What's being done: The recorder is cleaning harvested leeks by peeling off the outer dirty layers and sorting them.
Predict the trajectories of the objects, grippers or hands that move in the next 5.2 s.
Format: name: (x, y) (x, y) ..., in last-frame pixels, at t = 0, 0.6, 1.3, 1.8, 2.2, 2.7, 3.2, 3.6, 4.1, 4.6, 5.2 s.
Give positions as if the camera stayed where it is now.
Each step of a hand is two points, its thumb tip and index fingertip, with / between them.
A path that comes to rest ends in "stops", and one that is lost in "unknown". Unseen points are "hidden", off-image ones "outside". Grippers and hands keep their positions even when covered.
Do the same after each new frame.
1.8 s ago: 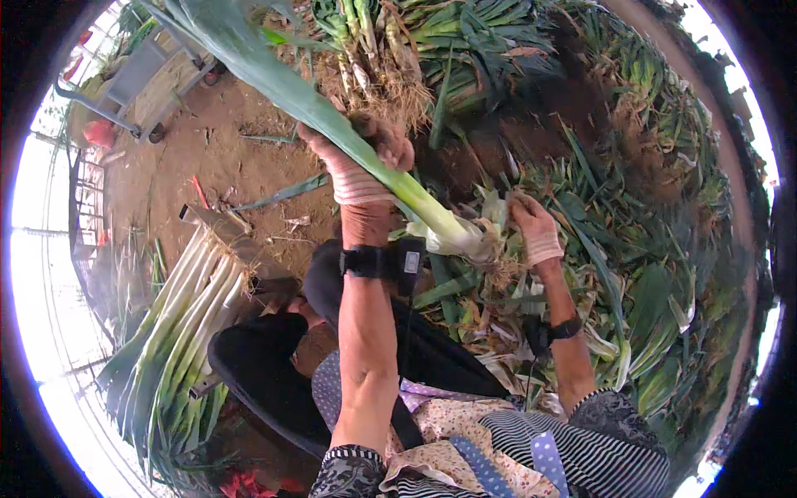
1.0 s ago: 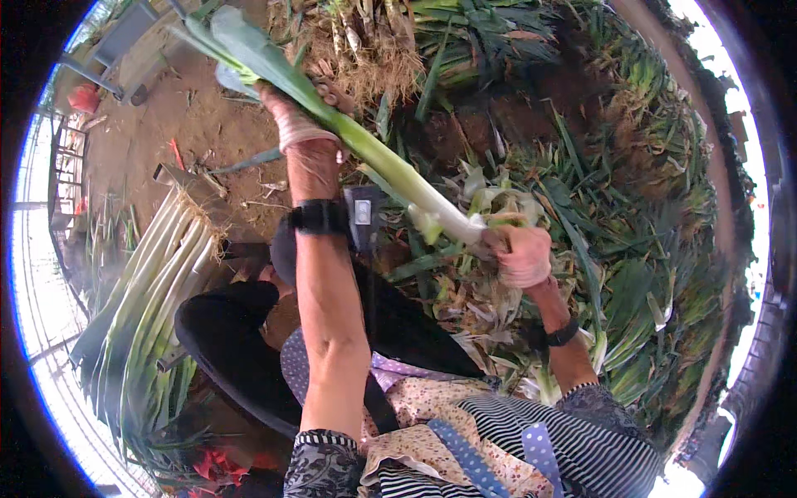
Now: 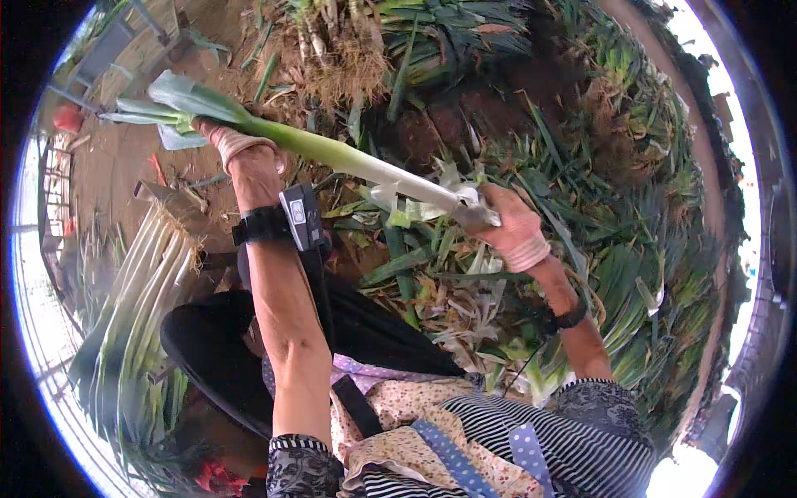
leek with white stalk and green leaves: (318, 147) (336, 162) (327, 156) (341, 152) (352, 134) (339, 137) (341, 141) (340, 146) (357, 154) (332, 164) (331, 155)
left hand: (201, 115)/(234, 105) (259, 98)/(268, 109) (225, 110)/(251, 105) (248, 99)/(277, 96) (252, 106)/(278, 104) (220, 128)/(251, 114) (220, 126)/(255, 111) (215, 132)/(251, 108) (224, 116)/(274, 92) (206, 115)/(255, 87) (200, 116)/(240, 103)
right hand: (475, 224)/(488, 190) (474, 271)/(502, 275) (525, 240)/(527, 221) (526, 299)/(535, 284) (509, 276)/(526, 252) (452, 177)/(450, 182) (565, 254)/(562, 254) (515, 219)/(539, 200) (432, 162)/(443, 166) (457, 237)/(453, 208) (521, 265)/(535, 240)

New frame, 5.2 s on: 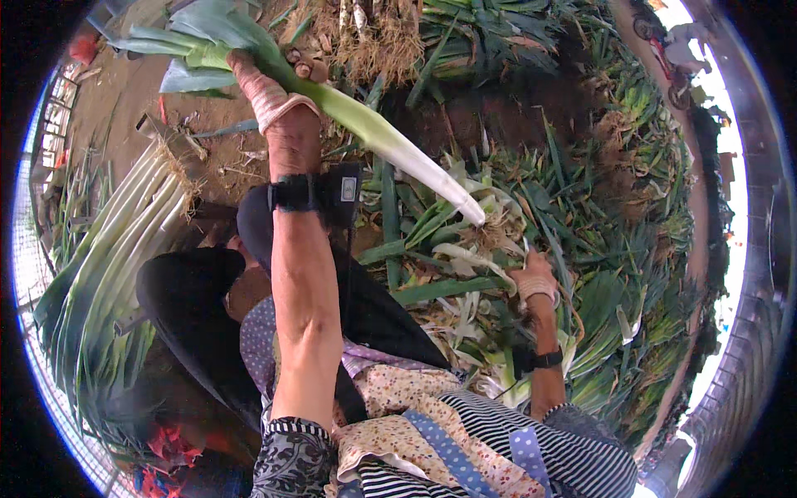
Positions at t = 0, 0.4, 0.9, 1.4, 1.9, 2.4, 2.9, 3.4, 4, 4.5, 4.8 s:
leek with white stalk and green leaves: (359, 121) (368, 103) (368, 96) (367, 114) (418, 117) (346, 125) (347, 126) (350, 110) (347, 115) stops
left hand: (232, 50)/(276, 47) (282, 39)/(309, 48) (312, 34)/(335, 33) (330, 30)/(345, 23) (413, 61)/(418, 57) (249, 50)/(289, 54) (214, 75)/(239, 75) (235, 45)/(269, 44) (263, 43)/(278, 61) (243, 44)/(261, 56) (245, 44)/(265, 63)
right hand: (513, 270)/(529, 249) (454, 202)/(474, 169) (519, 210)/(526, 212) (473, 142)/(474, 151) (458, 109)/(454, 103) (534, 295)/(538, 299) (547, 238)/(564, 225) (476, 245)/(471, 240) (442, 205)/(464, 162) (481, 296)/(483, 289) (483, 249)/(509, 228)

